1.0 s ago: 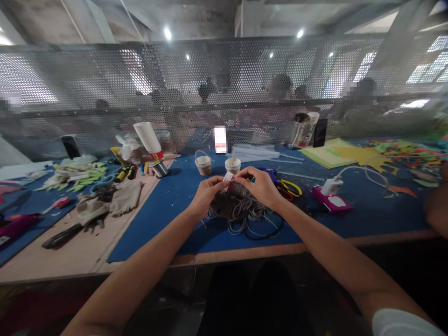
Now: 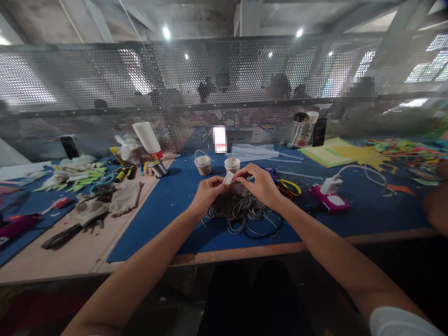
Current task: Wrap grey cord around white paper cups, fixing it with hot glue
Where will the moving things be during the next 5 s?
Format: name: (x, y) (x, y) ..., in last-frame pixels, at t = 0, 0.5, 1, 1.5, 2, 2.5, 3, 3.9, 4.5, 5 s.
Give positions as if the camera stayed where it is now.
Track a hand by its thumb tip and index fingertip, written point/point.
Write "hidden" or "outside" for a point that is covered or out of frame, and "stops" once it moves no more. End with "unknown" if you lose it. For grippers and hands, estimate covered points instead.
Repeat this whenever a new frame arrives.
right hand: (238, 179)/(236, 179) (240, 176)/(239, 177) (240, 176)/(240, 177) (241, 176)/(241, 178) (245, 170)/(242, 167) (238, 179)/(239, 171) (237, 180)/(238, 170) (235, 185)/(230, 180) (237, 182)/(234, 177) (240, 181)/(237, 173)

